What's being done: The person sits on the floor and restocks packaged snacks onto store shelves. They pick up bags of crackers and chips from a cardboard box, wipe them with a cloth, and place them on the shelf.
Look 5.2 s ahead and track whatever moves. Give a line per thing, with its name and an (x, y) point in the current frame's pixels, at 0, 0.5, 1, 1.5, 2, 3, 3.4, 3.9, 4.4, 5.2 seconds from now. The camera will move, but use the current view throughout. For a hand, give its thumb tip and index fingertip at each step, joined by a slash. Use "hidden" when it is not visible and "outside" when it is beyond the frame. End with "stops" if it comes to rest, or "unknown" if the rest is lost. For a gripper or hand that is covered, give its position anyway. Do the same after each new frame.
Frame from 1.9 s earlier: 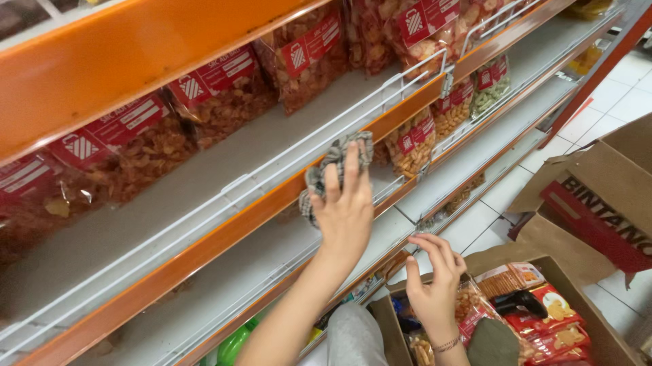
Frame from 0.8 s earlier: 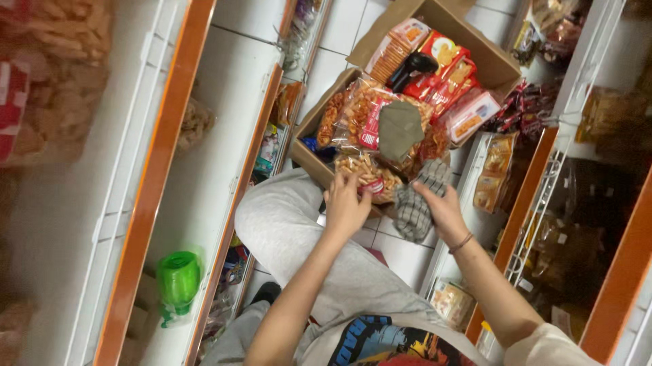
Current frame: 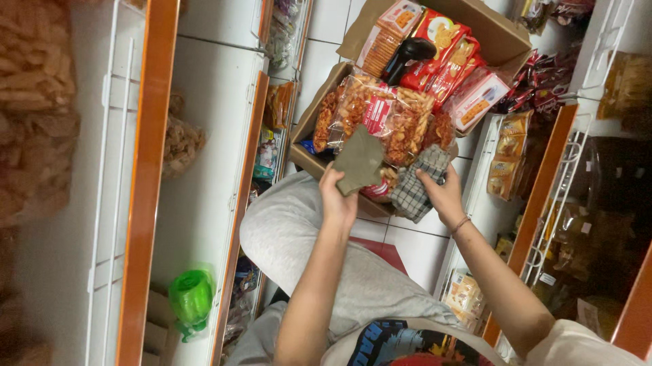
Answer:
grey checkered cloth: (420, 183) (417, 159) stops
olive green cloth: (360, 161) (321, 172) (316, 183) (312, 185) (308, 187) (185, 296) outside outside outside outside
clear bag of orange chips: (369, 112) (369, 112) (376, 107) (374, 105) (373, 79) (345, 213) (303, 220) (332, 202) (334, 232) (345, 229)
left hand: (340, 173)/(344, 156) (311, 180)/(309, 169) (305, 179)/(307, 169) (304, 179)/(304, 169) (300, 181)/(300, 172) (285, 256)/(248, 231) (331, 331)/(336, 310) (281, 356)/(261, 324) (333, 345)/(303, 344) (304, 331)/(305, 320)
right hand: (420, 172)/(428, 159) (379, 161)/(375, 135) (361, 150)/(361, 144) (363, 148)/(354, 125) (387, 105)/(384, 84) (356, 217)/(337, 187) (346, 214)/(308, 223) (353, 223)/(319, 195) (342, 245)/(318, 213) (373, 234)/(350, 224)

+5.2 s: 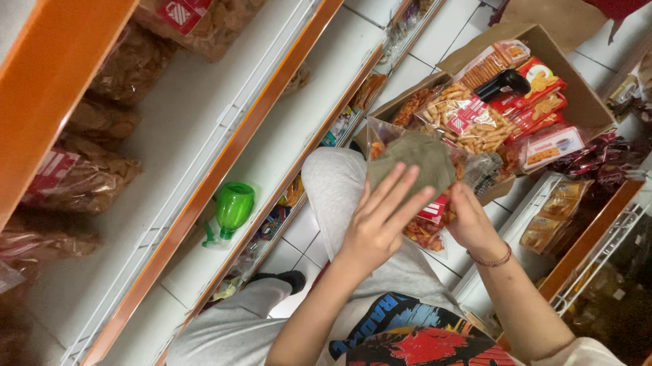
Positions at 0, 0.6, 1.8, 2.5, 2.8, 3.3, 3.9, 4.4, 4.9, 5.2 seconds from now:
grey checkered cloth: (483, 171) hidden (470, 186) (468, 167) (441, 143) (353, 207) (440, 235) (423, 121) (440, 151) (440, 151)
olive green cloth: (413, 168) (432, 201) (447, 130) (447, 130) (447, 130) (447, 130) (447, 130) (447, 130) (447, 130) hidden
clear bag of orange chips: (418, 188) (461, 153) (588, 195) (484, 187) (457, 195) (449, 160) (454, 162) (507, 196) (540, 180) (457, 156)
left hand: (393, 213)/(420, 183) (411, 242)/(435, 225) (466, 199)/(452, 189) (475, 195)/(485, 156) (450, 187)/(456, 141) (343, 206)/(343, 187) (452, 251)/(479, 241) (436, 130)/(422, 109) (479, 167)/(469, 153) (450, 197)/(434, 158)
right hand: (459, 182)/(433, 177) (520, 157)/(473, 146) (635, 205)/(609, 188) (510, 182)/(484, 165) (482, 185)/(458, 164) (490, 172)/(474, 147) (507, 174)/(459, 146) (574, 178)/(527, 147) (589, 181)/(550, 147) (504, 177)/(535, 138)

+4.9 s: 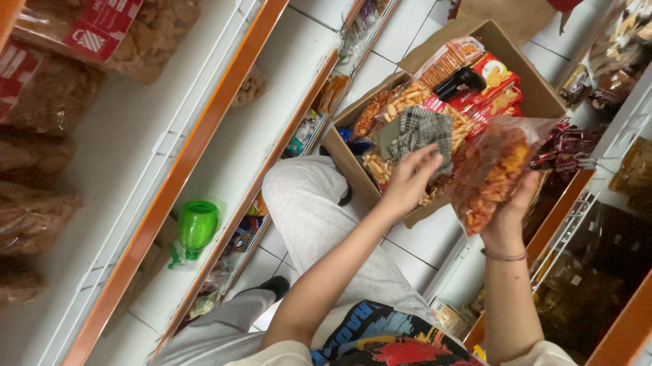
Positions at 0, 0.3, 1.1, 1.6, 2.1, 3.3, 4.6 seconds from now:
clear bag of orange chips: (494, 173) (413, 153) (286, 229) (136, 289) outside outside outside
left hand: (437, 161)/(430, 146) (406, 197)/(390, 158) (236, 298)/(180, 273) outside outside outside (226, 272)/(209, 258)
right hand: (537, 172)/(502, 139) (458, 173)/(486, 131) (308, 238)/(288, 211) (109, 268)/(79, 250) outside outside (242, 223)/(228, 206)

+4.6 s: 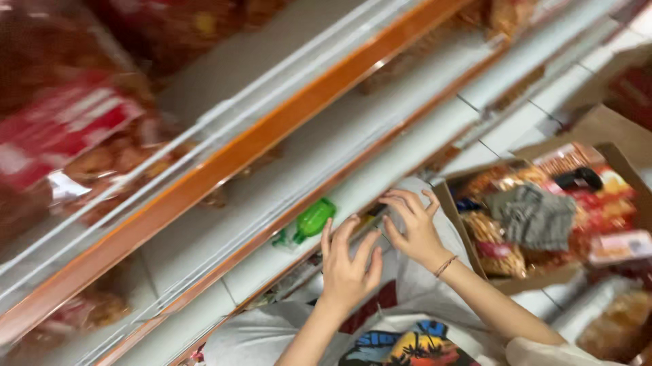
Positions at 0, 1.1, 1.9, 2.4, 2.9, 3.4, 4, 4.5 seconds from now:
clear bag of stick crackers: (493, 247) (493, 232) (516, 231) (543, 206) (530, 176) (532, 142) (559, 47) (505, 52)
left hand: (377, 249)/(377, 230) (465, 253)/(471, 244) (471, 238)/(449, 218) (502, 232)/(494, 205) (479, 196)/(468, 163) (490, 179)/(469, 133) (460, 116)/(447, 73) (440, 98)/(431, 69)
right hand: (385, 220)/(382, 201) (490, 266)/(504, 258) (524, 272)/(527, 257) (514, 251)/(526, 210) (516, 198)/(503, 178) (482, 217)/(490, 174) (500, 118)/(520, 86) (485, 81)/(497, 63)

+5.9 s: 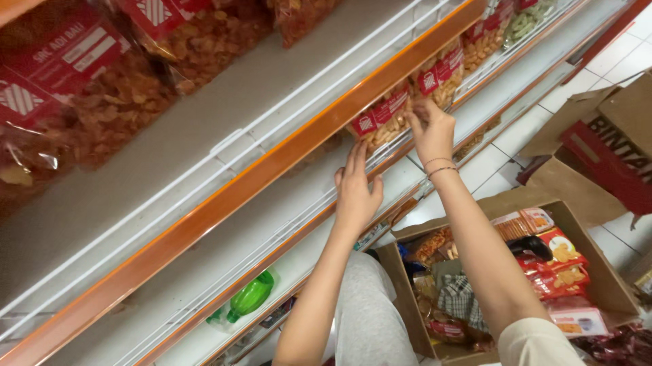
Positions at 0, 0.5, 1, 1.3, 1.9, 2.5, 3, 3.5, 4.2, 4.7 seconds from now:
clear bag of stick crackers: (507, 255) (507, 255) (507, 255) (507, 255) (497, 247) (563, 283) (428, 320) outside outside outside
left hand: (378, 178)/(362, 142) (406, 261)/(412, 243) (422, 313)/(427, 301) (422, 311)/(427, 299) (424, 312)/(428, 299) (423, 316)/(426, 304) (408, 304)/(416, 292) (334, 361)/(327, 324) outside/(291, 365) outside
right hand: (407, 112)/(414, 105) (465, 211)/(471, 203) (523, 296)/(528, 290) (528, 274)/(540, 252) (525, 269)/(531, 265) (606, 298)/(597, 295) (500, 325)/(498, 324) outside/(394, 330) (361, 331)/(354, 333) (349, 334)/(350, 331)

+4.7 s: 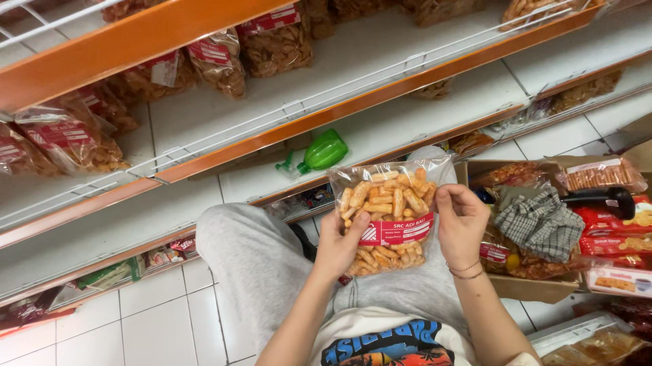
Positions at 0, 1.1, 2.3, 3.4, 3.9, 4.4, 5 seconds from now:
clear bag of stick crackers: (390, 219) (428, 171) (533, 8) (501, 11) (518, 16) stops
clear bag of dark red chips: (545, 267) (545, 267) (545, 267) (545, 267) (545, 267) (573, 286) (624, 297)
left hand: (367, 214)/(371, 206) (404, 207)/(386, 162) (465, 74)/(461, 31) (469, 86)/(470, 47) (505, 186)/(516, 177) (482, 197)/(489, 193) (505, 211)/(514, 201)
right hand: (440, 191)/(436, 194) (435, 212)/(457, 172) (522, 43)/(555, 16) (515, 39)/(523, 19) (520, 218)/(539, 214) (573, 292)/(580, 304) outside

